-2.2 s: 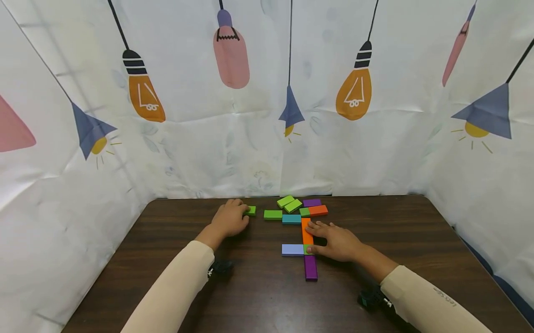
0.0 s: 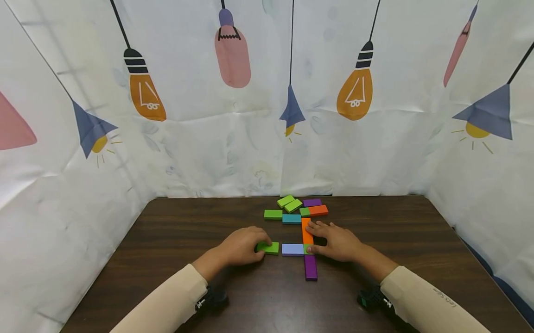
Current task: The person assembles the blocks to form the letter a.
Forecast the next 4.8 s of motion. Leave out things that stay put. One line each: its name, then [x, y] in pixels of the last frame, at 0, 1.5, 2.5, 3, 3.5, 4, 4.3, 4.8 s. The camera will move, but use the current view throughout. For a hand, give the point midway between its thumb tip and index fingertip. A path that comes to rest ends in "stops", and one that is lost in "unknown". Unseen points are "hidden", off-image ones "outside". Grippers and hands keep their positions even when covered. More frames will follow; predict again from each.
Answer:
lime green rectangular block: [285, 201] [285, 201] [285, 201] [285, 201] [286, 200] [282, 200] [272, 200] [255, 203]
left hand: [259, 251] [267, 251] [271, 221] [273, 216] [277, 216] [274, 213] [265, 212] [249, 213]

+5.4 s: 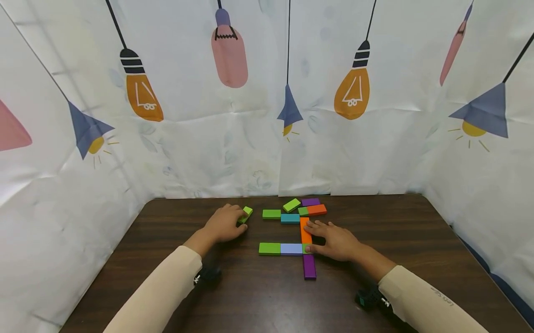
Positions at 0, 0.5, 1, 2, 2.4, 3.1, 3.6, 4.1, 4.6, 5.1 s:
lime green rectangular block: [245, 214] [245, 218] [243, 223] [247, 240] [250, 250] [252, 260] stops
left hand: [238, 223] [236, 225] [233, 227] [240, 245] [242, 255] [245, 265] [246, 266] [248, 258] [252, 234] [267, 223]

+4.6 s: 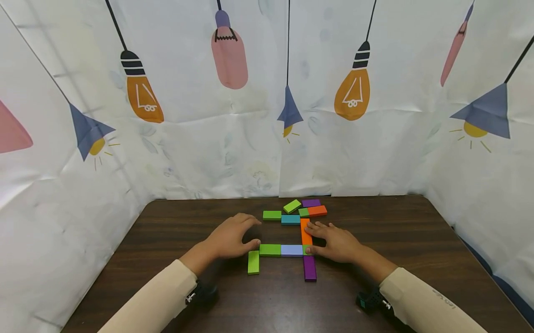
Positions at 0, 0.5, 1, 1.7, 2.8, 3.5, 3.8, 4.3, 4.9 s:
lime green rectangular block: [292, 206] [292, 206] [292, 206] [292, 205] [259, 205] [246, 214] [243, 217] [242, 220] [240, 232]
left hand: [252, 235] [268, 224] [280, 222] [286, 219] [253, 212] [237, 219] [234, 224] [232, 226] [233, 236]

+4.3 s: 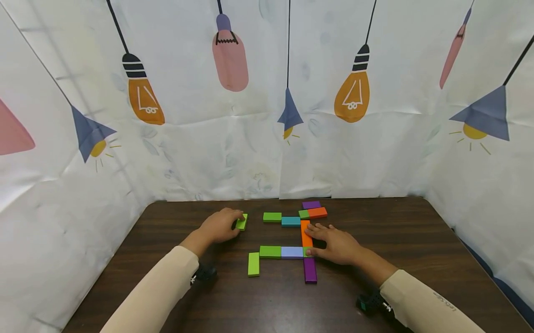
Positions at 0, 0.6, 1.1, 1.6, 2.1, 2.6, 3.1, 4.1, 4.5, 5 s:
lime green rectangular block: [242, 222] [241, 233] [247, 241] [251, 253] [257, 266] [260, 280] [259, 288] stops
left hand: [232, 228] [233, 238] [239, 247] [243, 260] [249, 274] [251, 288] [251, 297] [247, 294] [248, 292] [250, 298]

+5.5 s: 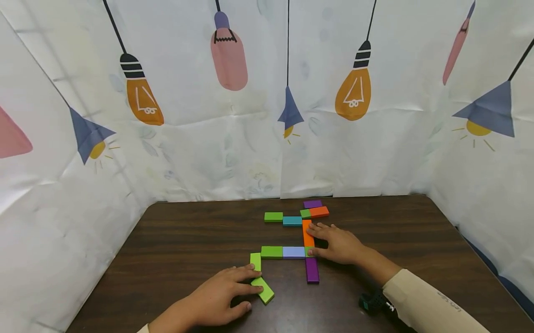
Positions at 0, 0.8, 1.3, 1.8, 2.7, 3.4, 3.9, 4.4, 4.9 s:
red-orange rectangular block: [320, 212] [317, 211] [318, 213] [328, 218] [325, 234] [310, 254] [301, 268] [293, 284] [291, 294]
right hand: [300, 243] [311, 224] [314, 221] [326, 223] [321, 240] [307, 261] [297, 275] [289, 289] [287, 300]

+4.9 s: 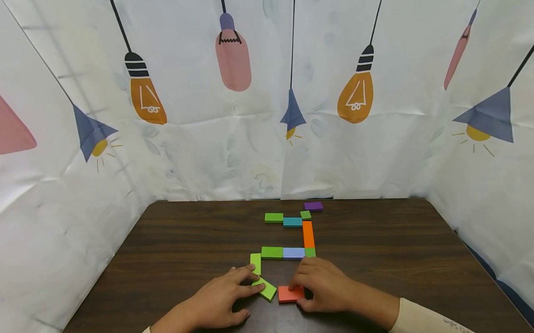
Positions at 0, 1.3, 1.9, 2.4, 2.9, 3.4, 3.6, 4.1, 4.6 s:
small green square block: [305, 215] [305, 215] [305, 215] [305, 215] [313, 216] [328, 217] [333, 218] [343, 225] [341, 234]
right hand: [287, 300] [292, 280] [306, 232] [305, 221] [312, 223] [327, 224] [331, 225] [340, 230] [337, 239]

